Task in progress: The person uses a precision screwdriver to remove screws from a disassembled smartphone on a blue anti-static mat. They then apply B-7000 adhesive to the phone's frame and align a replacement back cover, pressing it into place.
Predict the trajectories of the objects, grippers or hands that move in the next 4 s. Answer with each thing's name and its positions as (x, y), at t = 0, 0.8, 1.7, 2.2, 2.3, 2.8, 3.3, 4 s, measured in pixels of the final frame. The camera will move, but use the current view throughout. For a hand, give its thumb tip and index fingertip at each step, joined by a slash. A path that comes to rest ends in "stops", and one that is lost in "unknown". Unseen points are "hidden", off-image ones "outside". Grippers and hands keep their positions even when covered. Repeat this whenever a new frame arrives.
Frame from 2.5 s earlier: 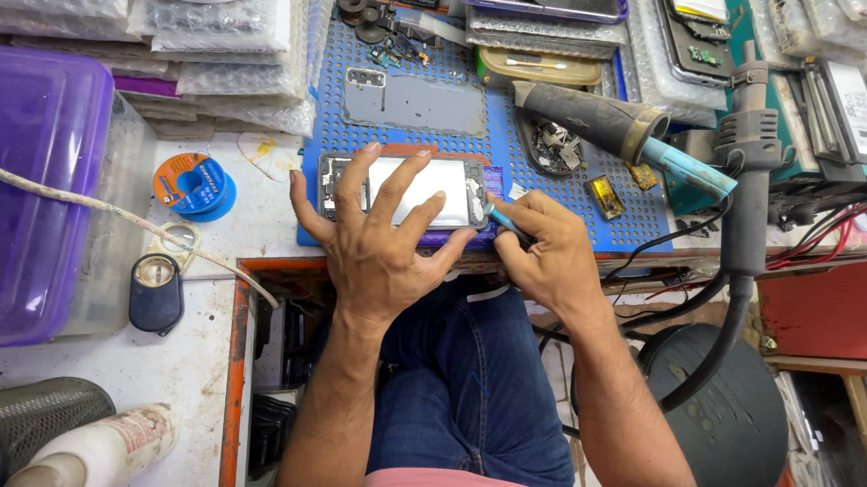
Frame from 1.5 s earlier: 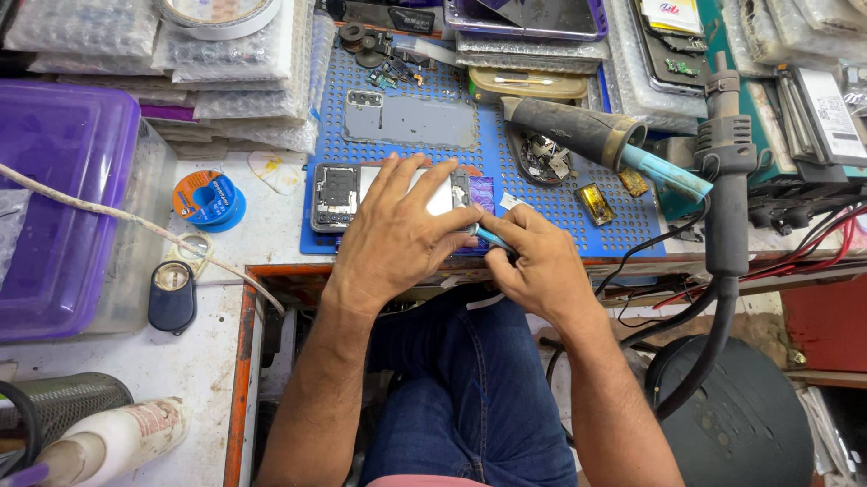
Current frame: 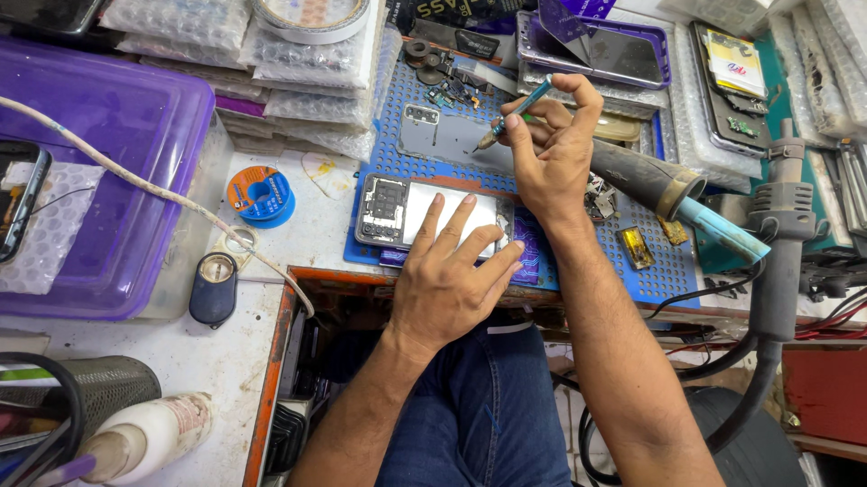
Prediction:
blue precision screwdriver: (516, 111) (592, 214) (584, 242) (582, 248) (581, 249) (577, 248) (558, 240) (536, 239)
opened smartphone with silver battery: (435, 219) (417, 225) (423, 233) (427, 233) (428, 233) (421, 235) (409, 231) (402, 225)
left hand: (517, 266)/(519, 246) (513, 260)/(501, 256) (514, 267)/(502, 257) (513, 267)/(506, 259) (514, 269)/(507, 261) (507, 265)/(505, 251) (498, 280)/(476, 294) (479, 257)/(471, 281)
right hand: (512, 119)/(555, 82) (593, 213)/(663, 195) (578, 244)/(644, 228) (570, 253)/(640, 239) (570, 255)/(641, 243) (568, 256)/(639, 245) (546, 248)/(618, 231) (528, 247)/(588, 226)

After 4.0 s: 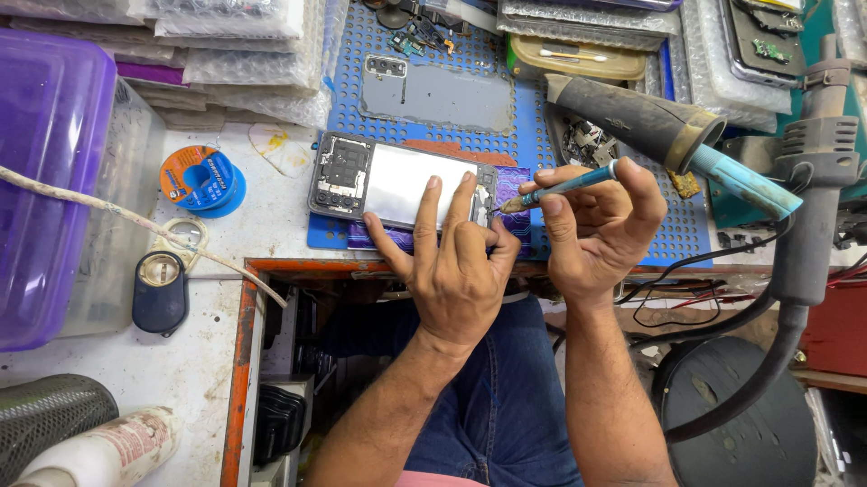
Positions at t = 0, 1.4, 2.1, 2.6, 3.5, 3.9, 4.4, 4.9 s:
blue precision screwdriver: (557, 189) (549, 180) (556, 181) (560, 182) (605, 197) (601, 202) (598, 209) (597, 190)
opened smartphone with silver battery: (402, 185) (422, 188) (427, 190) (432, 191) (434, 187) (433, 188) (437, 187) (420, 197)
left hand: (491, 216)/(484, 243) (516, 216)/(503, 224) (519, 218)/(507, 219) (517, 216)/(512, 235) (528, 218)/(510, 221) (527, 223)/(510, 222) (530, 223)/(515, 222) (540, 244)/(498, 195)
right hand: (547, 200)/(620, 170) (536, 198)/(592, 158) (536, 199)/(598, 155) (543, 207)/(597, 158) (591, 208)/(676, 179) (582, 214)/(668, 186) (579, 223)/(675, 192) (579, 200)/(667, 178)

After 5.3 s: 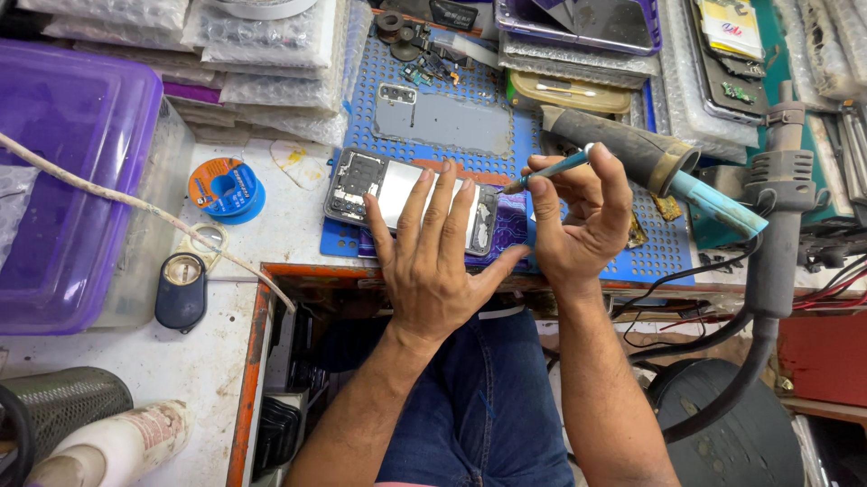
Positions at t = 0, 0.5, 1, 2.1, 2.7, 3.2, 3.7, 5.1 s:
blue precision screwdriver: (549, 170) (538, 175) (533, 178) (498, 173) (494, 179) (495, 188) (502, 178) (524, 210)
opened smartphone with silver battery: (412, 202) (407, 205) (402, 207) (389, 219) stops
left hand: (523, 248)/(466, 183) (514, 249)/(463, 188) (509, 250)/(458, 192) (489, 252)/(447, 205) (484, 256)/(441, 208) (482, 257)/(439, 210) (482, 256)/(439, 210) (450, 244)/(435, 242)
right hand: (534, 181)/(598, 145) (528, 184)/(586, 154) (524, 188)/(579, 164) (491, 179)/(529, 149) (490, 187)/(526, 158) (485, 193)/(530, 167) (494, 186)/(536, 151) (526, 209)/(586, 177)

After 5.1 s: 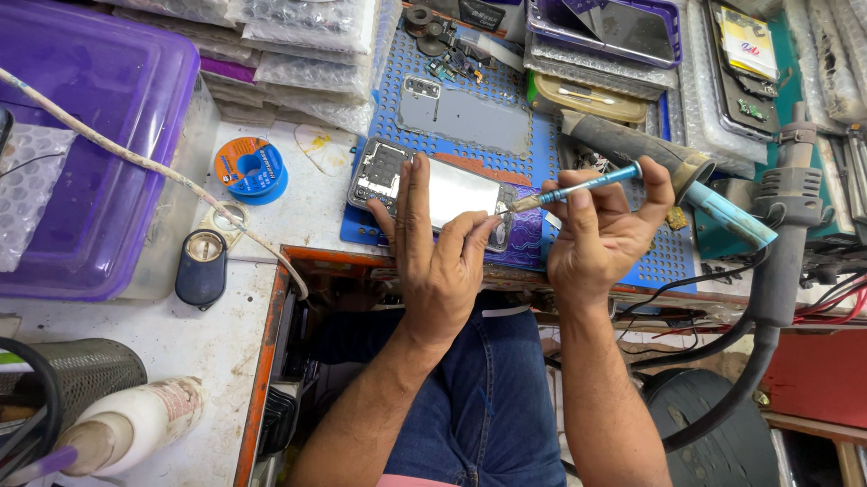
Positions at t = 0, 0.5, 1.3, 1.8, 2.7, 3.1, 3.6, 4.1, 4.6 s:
blue precision screwdriver: (573, 189) (559, 201) (569, 193) (563, 192) (567, 205) (556, 209) (555, 207) (572, 184) (559, 186)
opened smartphone with silver battery: (432, 195) (433, 194) (440, 195) (441, 196) (428, 201) (427, 202) (429, 203) (418, 205) (416, 207)
left hand: (496, 219)/(482, 215) (495, 220)/(479, 221) (488, 217)/(482, 204) (489, 218)/(485, 201) (492, 224)/(479, 218) (490, 228)/(476, 226) (502, 235)/(477, 214) (517, 254)/(473, 209) (516, 255)/(474, 214)
right hand: (578, 189)/(640, 160) (562, 206)/(623, 182) (569, 200)/(629, 181) (559, 198)/(617, 176) (568, 212)/(640, 194) (555, 216)/(620, 196) (552, 215)/(617, 194) (571, 191)/(634, 170) (558, 192)/(616, 167)

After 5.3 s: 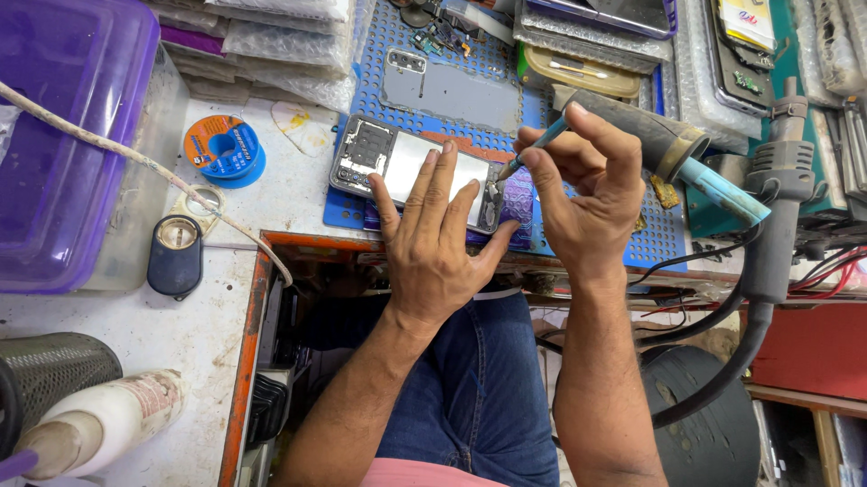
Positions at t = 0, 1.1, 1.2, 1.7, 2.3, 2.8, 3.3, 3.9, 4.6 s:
blue precision screwdriver: (535, 145) (494, 58) (512, 70) (542, 181) (632, 201) (607, 213) (608, 217) (622, 226) (626, 236)
opened smartphone with silver battery: (419, 174) (417, 175) (418, 174) (418, 176) (396, 200) stops
left hand: (514, 225)/(473, 186) (499, 208)/(425, 157) (490, 203)/(427, 156) (479, 201)/(468, 187) (565, 167)/(547, 158) (548, 169)/(544, 168) (540, 181)/(548, 166) (566, 195)/(568, 166) (579, 190)/(579, 177)
right hand: (524, 155)/(581, 117) (496, 60)/(542, 21) (515, 72)/(569, 41) (552, 188)/(610, 160) (638, 206)/(687, 237) (596, 211)/(641, 230) (598, 216)/(643, 233) (621, 226)/(666, 247) (626, 239)/(675, 265)

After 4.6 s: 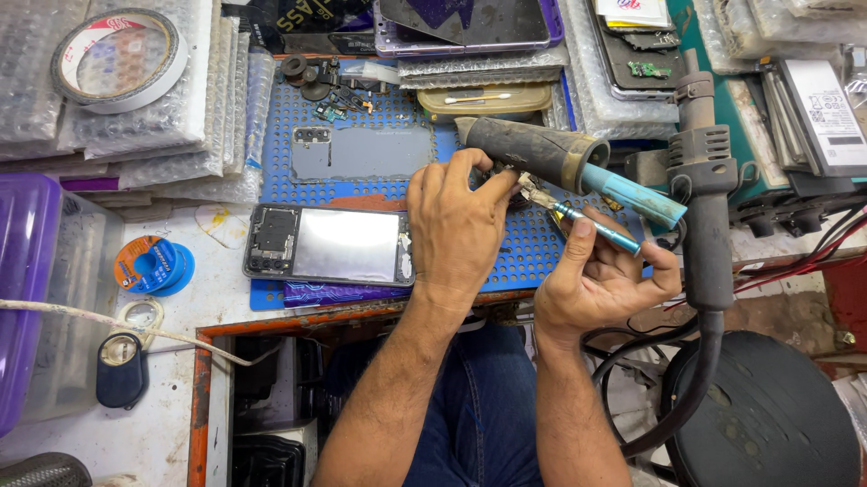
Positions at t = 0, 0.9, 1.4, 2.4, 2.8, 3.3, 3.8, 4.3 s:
blue precision screwdriver: (584, 222) (470, 271) (455, 276) (457, 252) (443, 262) (428, 278) (416, 271) (419, 277)
opened smartphone with silver battery: (332, 245) (332, 245) (332, 245) (344, 251) stops
left hand: (517, 187)/(514, 173) (402, 298)/(385, 283) (392, 297)/(378, 285) (385, 283)/(387, 272) (385, 286)/(386, 275) (393, 287)/(395, 279) stops
right hand: (585, 225)/(641, 243) (469, 274)/(528, 250) (454, 275)/(507, 262) (460, 260)/(504, 229) (447, 269)/(483, 238) (424, 283)/(467, 260) (420, 282)/(440, 261) (416, 288)/(447, 264)

